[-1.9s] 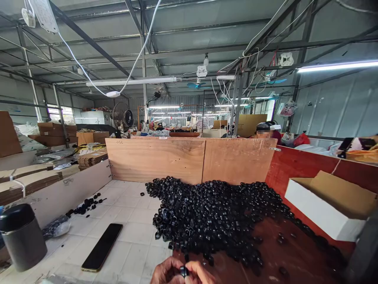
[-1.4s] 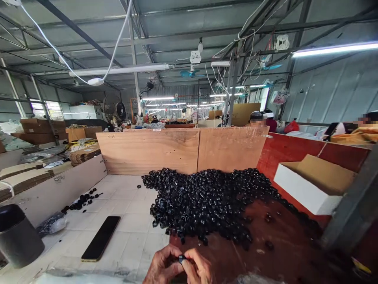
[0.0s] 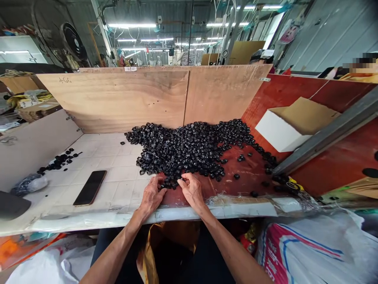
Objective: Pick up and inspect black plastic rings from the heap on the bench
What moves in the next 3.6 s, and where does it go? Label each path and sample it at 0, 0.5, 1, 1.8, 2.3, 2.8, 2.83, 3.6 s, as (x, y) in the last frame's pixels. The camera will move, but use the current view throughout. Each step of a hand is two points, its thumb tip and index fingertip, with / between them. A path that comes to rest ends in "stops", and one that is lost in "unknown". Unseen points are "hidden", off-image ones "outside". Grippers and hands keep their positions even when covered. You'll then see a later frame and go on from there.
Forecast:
black plastic ring: hidden (158, 186) (165, 185) (168, 192) (170, 195) (166, 192) (166, 193) (167, 189)
left hand: (199, 188)/(199, 181) (193, 190)/(194, 182) (198, 187)/(198, 181) (201, 191)/(201, 188) stops
right hand: (216, 181)/(216, 179) (210, 187)/(210, 187) (208, 188)/(206, 183) (206, 190)/(202, 188) (203, 188)/(203, 191) (205, 192)/(203, 187) (206, 192)/(202, 187) (207, 189)/(206, 188)

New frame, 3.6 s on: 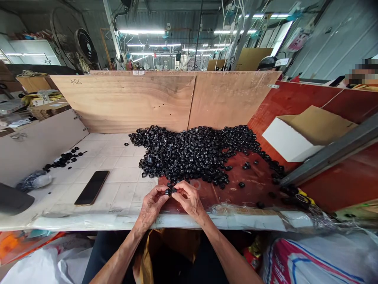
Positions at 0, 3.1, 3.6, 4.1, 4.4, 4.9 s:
black plastic ring: (169, 192) (172, 209) (167, 229) (173, 238) hidden hidden
left hand: (204, 196)/(204, 191) (203, 205)/(205, 201) (207, 238)/(209, 233) (204, 254)/(214, 247) (208, 199)/(207, 193) (205, 195)/(202, 189)
right hand: (209, 194)/(209, 192) (208, 201)/(206, 203) (210, 236)/(208, 237) (211, 233)/(216, 249) (234, 202)/(228, 197) (212, 189)/(211, 183)

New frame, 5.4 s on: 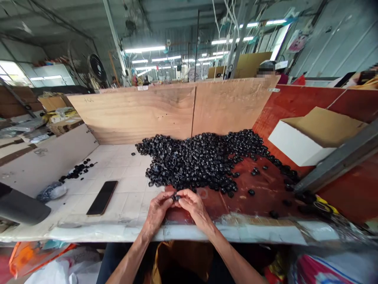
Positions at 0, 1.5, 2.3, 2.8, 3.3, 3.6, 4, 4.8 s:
black plastic ring: (175, 197) (178, 205) (175, 205) (177, 204) (176, 205) (176, 206) (176, 207) hidden
left hand: (210, 202)/(210, 199) (212, 206)/(210, 203) (214, 207)/(213, 202) (213, 205)/(212, 201) (212, 205)/(212, 202) (212, 206)/(211, 203) (212, 207)/(212, 204) (212, 222)/(212, 222)
right hand: (214, 201)/(213, 198) (212, 202)/(213, 205) (215, 200)/(214, 196) (216, 200)/(217, 207) (213, 200)/(214, 207) (213, 201)/(213, 206) (212, 205)/(211, 206) (226, 218)/(225, 216)

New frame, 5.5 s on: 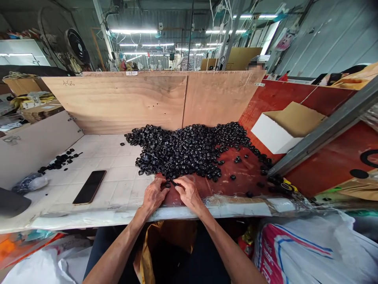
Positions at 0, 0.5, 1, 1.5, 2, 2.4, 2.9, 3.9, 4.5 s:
black plastic ring: (167, 185) (170, 185) (171, 183) (172, 183) (174, 191) (174, 192) (176, 193) (170, 186) (172, 195)
left hand: (202, 190)/(202, 183) (204, 189)/(206, 184) (205, 188)/(206, 183) (208, 188)/(208, 186) (207, 191)/(208, 188) (209, 190)/(208, 187) (208, 191)/(210, 189) (207, 188)/(207, 185) (208, 198)/(210, 195)
right hand: (214, 188)/(208, 184) (214, 186)/(209, 182) (213, 186)/(211, 182) (212, 188)/(210, 183) (208, 187)/(208, 190) (210, 187)/(207, 189) (209, 183)/(207, 181) (210, 187)/(210, 190) (210, 194)/(209, 196)

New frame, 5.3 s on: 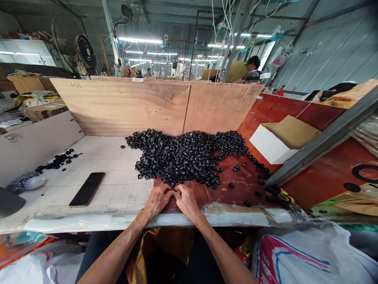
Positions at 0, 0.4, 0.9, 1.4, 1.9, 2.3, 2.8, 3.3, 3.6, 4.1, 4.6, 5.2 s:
black plastic ring: hidden hidden hidden (161, 191) (165, 193) (164, 193) (168, 194) (170, 194) (169, 193) (170, 198) (169, 197) (169, 195)
left hand: (207, 192)/(209, 192) (197, 194)/(198, 192) (201, 191)/(203, 190) (196, 196)/(199, 188) (200, 195)/(202, 191) (200, 195)/(201, 191) (203, 197)/(202, 191) (203, 196)/(206, 192) (203, 195)/(203, 193) (202, 196)/(202, 194) (202, 195)/(201, 193) (204, 197)/(205, 193)
right hand: (214, 195)/(209, 192) (210, 191)/(206, 186) (211, 192)/(206, 187) (219, 186)/(216, 180) (215, 188)/(214, 184) (211, 189)/(211, 189) (207, 194)/(204, 191) (207, 193)/(205, 193) (207, 193)/(205, 194) (203, 193)/(202, 194) (206, 194)/(200, 193) (206, 190)/(204, 186)

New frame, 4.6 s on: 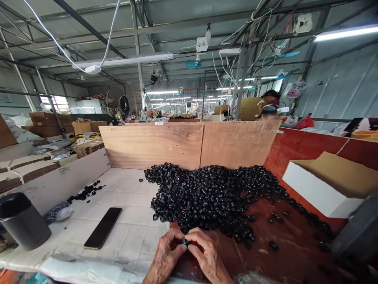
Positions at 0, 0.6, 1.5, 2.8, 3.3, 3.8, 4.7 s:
left hand: (221, 246)/(220, 243) (224, 248)/(225, 243) (223, 244)/(223, 241) (226, 249)/(218, 229) (219, 240)/(217, 242) (216, 242)/(215, 249) (216, 243)/(220, 241)
right hand: (226, 244)/(220, 243) (227, 239)/(224, 232) (227, 244)/(225, 243) (233, 224)/(245, 218) (247, 243)/(246, 235) (234, 246)/(230, 242) (234, 246)/(230, 242)

